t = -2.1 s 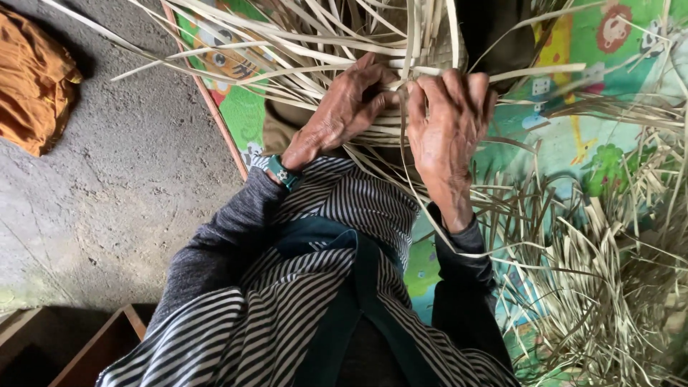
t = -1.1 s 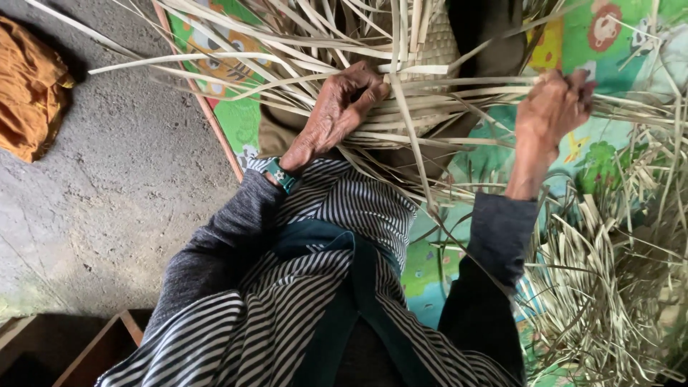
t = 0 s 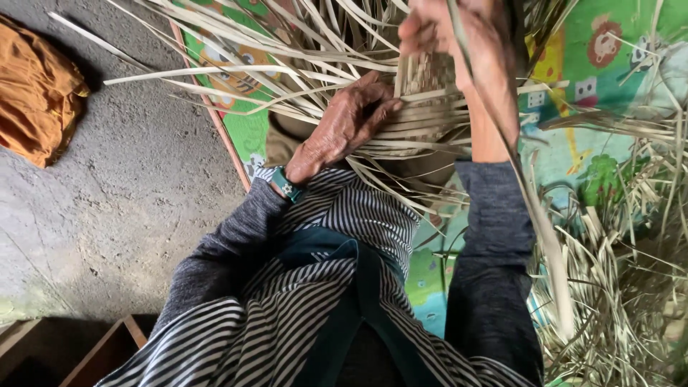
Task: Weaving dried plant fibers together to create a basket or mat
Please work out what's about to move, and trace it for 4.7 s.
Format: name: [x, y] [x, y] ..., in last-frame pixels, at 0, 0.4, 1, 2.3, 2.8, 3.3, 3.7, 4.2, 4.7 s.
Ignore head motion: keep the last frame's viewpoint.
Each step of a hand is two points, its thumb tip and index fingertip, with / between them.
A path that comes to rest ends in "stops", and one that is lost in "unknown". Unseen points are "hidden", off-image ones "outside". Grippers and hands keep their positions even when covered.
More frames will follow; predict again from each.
left hand: [399, 104]/[396, 109] [391, 107]/[382, 115] [398, 108]/[407, 98] [396, 107]/[400, 94] [402, 111]/[393, 104] [400, 97]/[395, 111] [396, 95]/[385, 108] [397, 100]/[404, 92] [396, 103]/[406, 99]
right hand: [430, 6]/[411, 11] [471, 8]/[460, 13] [426, 124]/[424, 132] [409, 88]/[416, 84] [414, 98]/[423, 97] [445, 93]/[445, 92] [555, 113]/[558, 103] [420, 98]/[413, 78] [409, 70]/[436, 57]

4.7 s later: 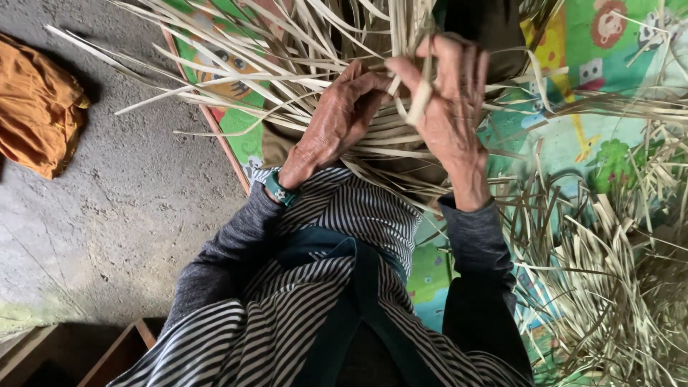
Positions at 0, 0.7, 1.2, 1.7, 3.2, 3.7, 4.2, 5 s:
partly woven plant-fiber piece with loose strips: [393, 73] [395, 75] [391, 77] [388, 76] [376, 86] [383, 76] [386, 80] [390, 81]
left hand: [384, 98]/[393, 94] [391, 101]/[391, 84] [396, 101]/[392, 100] [390, 95]/[388, 98] [301, 135]/[290, 97] [387, 93]/[370, 88] [382, 85]/[380, 95] [397, 100]/[392, 111]
right hand: [396, 64]/[422, 49] [407, 75]/[399, 67] [412, 83]/[416, 93] [415, 90]/[422, 84] [405, 69]/[415, 74] [408, 68]/[418, 72] [399, 81]/[407, 83] [406, 78]/[418, 84]

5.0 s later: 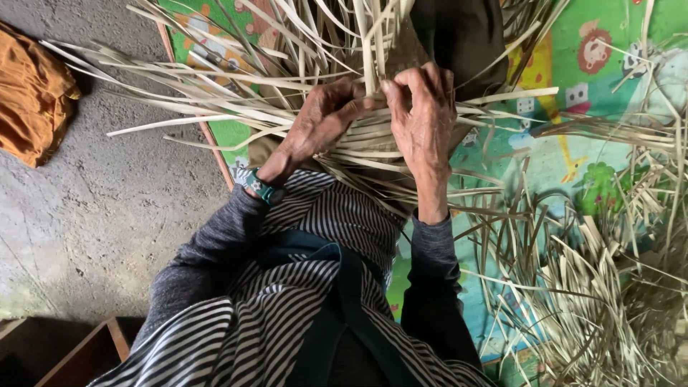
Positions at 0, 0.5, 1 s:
left hand: [375, 102]/[372, 113] [374, 111]/[362, 103] [368, 96]/[366, 106]
right hand: [386, 82]/[397, 88] [379, 100]/[385, 96] [393, 85]/[387, 78]

